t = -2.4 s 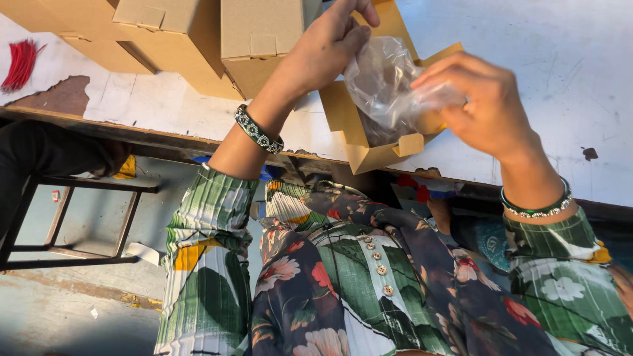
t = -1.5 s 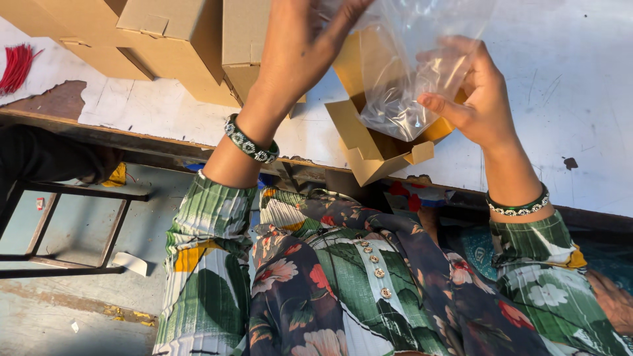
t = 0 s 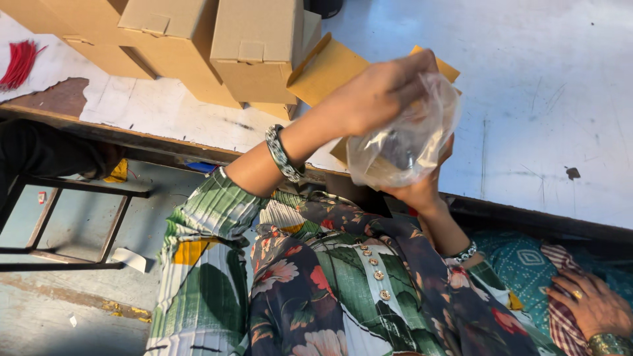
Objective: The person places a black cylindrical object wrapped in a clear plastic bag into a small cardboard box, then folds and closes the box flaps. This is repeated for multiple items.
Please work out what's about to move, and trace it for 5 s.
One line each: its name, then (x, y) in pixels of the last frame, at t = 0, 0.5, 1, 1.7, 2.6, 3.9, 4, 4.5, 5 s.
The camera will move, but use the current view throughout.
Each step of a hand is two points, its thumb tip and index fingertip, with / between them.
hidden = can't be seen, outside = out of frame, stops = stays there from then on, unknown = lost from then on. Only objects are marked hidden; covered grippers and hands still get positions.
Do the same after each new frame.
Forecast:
small brown cardboard box: (371, 114) (368, 107) (382, 86) (385, 98) (346, 125) (346, 125) (346, 125) (392, 103) (391, 110)
clear plastic bag: (405, 136) (386, 138) (398, 142) (389, 122) (353, 112) (360, 87) (356, 88) (405, 77) (405, 67)
black cylindrical lamp with silver reflector: hidden outside outside (481, 71) (429, 74) (415, 66) (413, 74) (465, 38) (448, 39)
left hand: (426, 84)/(422, 80) (402, 106)/(399, 93) (410, 120)/(410, 109) (405, 86)/(402, 81) (373, 40)/(374, 49) (390, 24)/(391, 35) (397, 22)/(395, 32) (406, 8)/(403, 21) outside/(414, 16)
right hand: (372, 179)/(446, 131) (432, 156)/(462, 103) outside (460, 109)/(512, 85) (446, 132)/(499, 58) (419, 116)/(451, 20) (413, 123)/(437, 35) (443, 73)/outside (434, 78)/(481, 6)

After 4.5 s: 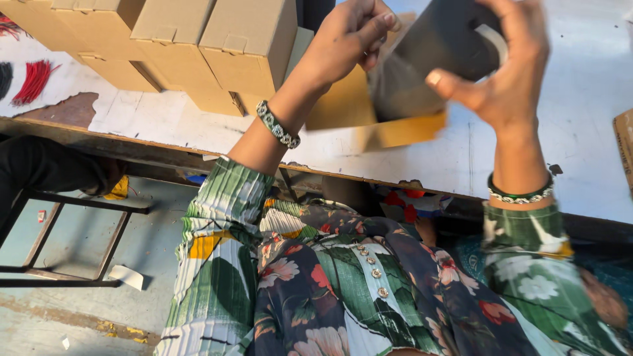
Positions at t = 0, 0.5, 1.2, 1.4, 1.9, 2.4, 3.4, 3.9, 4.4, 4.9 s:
clear plastic bag: (394, 84) (392, 74) (400, 59) (406, 67) (398, 78) (407, 79) (390, 79) (402, 83) (395, 82) (410, 84)
black cylindrical lamp with silver reflector: (440, 54) (426, 54) (399, 70) (404, 79) stops
left hand: (389, 20)/(387, 32) (395, 7)/(397, 26) outside/(399, 3) outside/(375, 7) (364, 39)/(364, 47) (379, 96)/(386, 65) (366, 71)/(366, 60) (324, 123)/(323, 118) (325, 98)/(325, 92) (327, 141)/(326, 135)
right hand: (428, 79)/(473, 6) (421, 84)/(459, 14) (403, 92)/(436, 22) (419, 77)/(458, 14) (427, 96)/(435, 71) (444, 66)/(439, 61) (389, 74)/(389, 64) (402, 78)/(396, 75) (408, 97)/(403, 99) (394, 82)/(400, 68)

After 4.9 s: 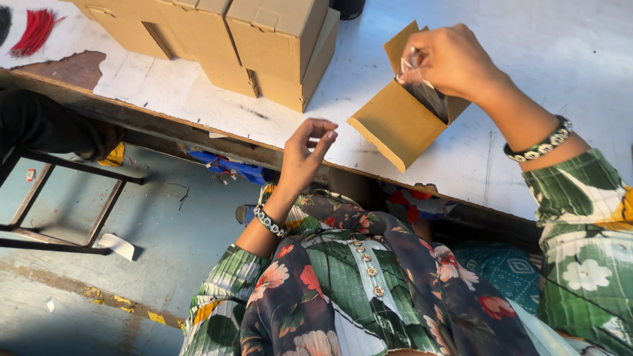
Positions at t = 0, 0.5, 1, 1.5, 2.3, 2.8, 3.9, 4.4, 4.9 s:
small brown cardboard box: (413, 107) (413, 107) (412, 105) (402, 111) (400, 117) (396, 116) (373, 117) (399, 120) (411, 101)
clear plastic bag: (420, 81) (407, 81) (424, 90) (424, 90) hidden hidden hidden hidden hidden
left hand: (333, 135)/(332, 129) (373, 67)/(369, 45) (398, 103)/(406, 79) (405, 94)/(396, 83) (395, 158)/(399, 116) (376, 148)/(387, 116) (319, 124)/(299, 88) (410, 108)/(400, 68) (420, 148)/(423, 119)
right hand: (404, 80)/(410, 66) (410, 71)/(406, 61) (473, 41)/(479, 40) (448, 82)/(444, 60) (414, 139)/(425, 109) (423, 131)/(426, 113) (386, 162)/(387, 123) (397, 161)/(408, 123) (420, 151)/(440, 138)

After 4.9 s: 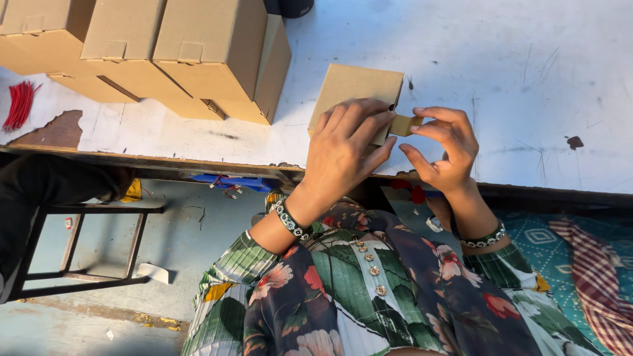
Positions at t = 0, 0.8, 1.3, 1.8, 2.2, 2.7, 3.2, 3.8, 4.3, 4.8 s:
left hand: (393, 141)/(389, 112) (401, 166)/(395, 104) (389, 149)/(389, 95) (381, 157)/(392, 101) (380, 161)/(389, 100) (380, 157)/(381, 89) (381, 157)/(383, 89) (369, 139)/(358, 78) (358, 130)/(336, 79) (357, 129)/(334, 79)
right hand: (399, 142)/(416, 126) (395, 130)/(405, 121) (403, 137)/(397, 120) (398, 136)/(389, 118) (389, 126)/(406, 121) (384, 130)/(390, 120) (387, 134)/(390, 124) (385, 128)/(388, 101) (366, 119)/(376, 95) (364, 105)/(377, 95)

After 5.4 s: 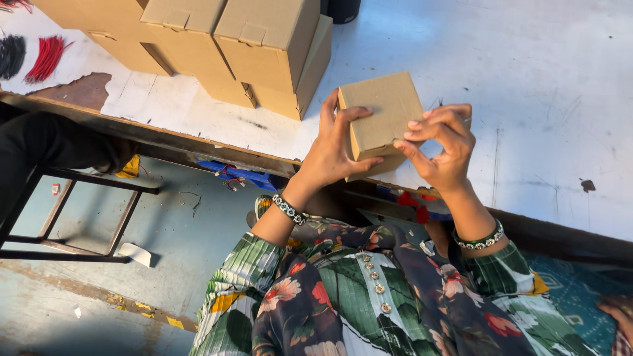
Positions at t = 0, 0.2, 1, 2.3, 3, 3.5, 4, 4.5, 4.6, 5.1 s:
small brown cardboard box: (381, 121) (390, 130) (528, 4) hidden hidden hidden hidden hidden hidden hidden
small brown cardboard box: (267, 40) (267, 40) (267, 40) (379, 131) (381, 124) (368, 126) (409, 137) (388, 144) (385, 146) (371, 150)
left hand: (379, 163)/(367, 108) (376, 176)/(372, 119) (296, 157)/(277, 128) (396, 158)/(405, 92) (389, 160)/(416, 111) (393, 132)/(400, 87) (347, 143)/(336, 121) (387, 176)/(388, 133) (382, 176)/(389, 138) (348, 201)/(347, 200)
right hand: (396, 142)/(413, 138) (394, 162)/(419, 127) (492, 49)/outside (431, 170)/(429, 108) (391, 165)/(422, 115) (384, 155)/(412, 116) (410, 180)/(476, 131) (423, 142)/(439, 104) (411, 141)/(416, 107) (417, 104)/(404, 113)

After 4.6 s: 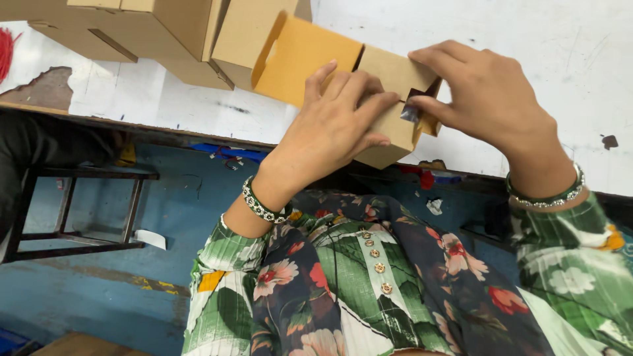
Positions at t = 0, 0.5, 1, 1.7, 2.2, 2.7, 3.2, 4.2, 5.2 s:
small brown cardboard box: (388, 104) (373, 111) (362, 106) (351, 93) (339, 98) (339, 98) (339, 98) (339, 98) (360, 130)
clear plastic bag: (409, 112) (409, 112) (409, 112) (370, 80) (350, 67) (388, 51) (375, 58) (396, 49) (385, 100)
left hand: (387, 141)/(394, 97) (353, 170)/(351, 169) (357, 78)/(357, 55) (360, 26)/(355, 22) outside/(320, 13) (349, 46)/(333, 5) (354, 95)/(377, 87) (331, 136)/(265, 96) (357, 172)/(348, 138)
right hand: (419, 100)/(424, 60) (425, 60)/(412, 71) (417, 104)/(422, 66) (387, 135)/(384, 63) (392, 79)/(375, 57) (421, 40)/(428, 32) (429, 44)/(425, 10) (540, 52)/(533, 34) outside

